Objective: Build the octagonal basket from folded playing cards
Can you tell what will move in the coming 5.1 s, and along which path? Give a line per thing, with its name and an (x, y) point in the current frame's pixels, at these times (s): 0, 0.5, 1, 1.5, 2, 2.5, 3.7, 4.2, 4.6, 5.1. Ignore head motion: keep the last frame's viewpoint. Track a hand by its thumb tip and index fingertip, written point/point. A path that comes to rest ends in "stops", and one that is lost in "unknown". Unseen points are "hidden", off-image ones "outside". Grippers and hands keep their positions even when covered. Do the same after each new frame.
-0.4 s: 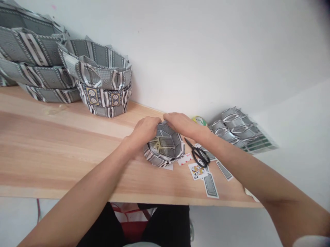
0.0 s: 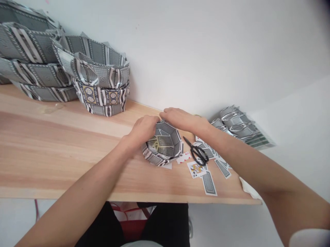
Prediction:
left hand: (152, 125)/(158, 123) (153, 126)/(159, 124) (153, 125)/(159, 123) (157, 124)/(164, 118) (163, 119)/(166, 117) (170, 123)/(171, 124) (167, 121)/(168, 122) (165, 119)/(158, 119) (163, 126)/(160, 123) (156, 134)/(153, 124)
right hand: (166, 120)/(164, 121) (167, 120)/(165, 123) (167, 123)/(169, 123) (172, 123)/(172, 124) (183, 119)/(175, 123) (178, 125)/(167, 123) (176, 125)/(166, 126) (181, 123)/(167, 122) (180, 124)/(167, 124) (180, 124)/(167, 125)

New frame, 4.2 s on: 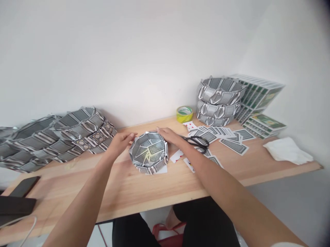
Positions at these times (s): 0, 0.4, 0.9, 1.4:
left hand: (137, 134)/(139, 134) (139, 139)/(141, 137) (128, 151)/(130, 143) (133, 165)/(136, 159)

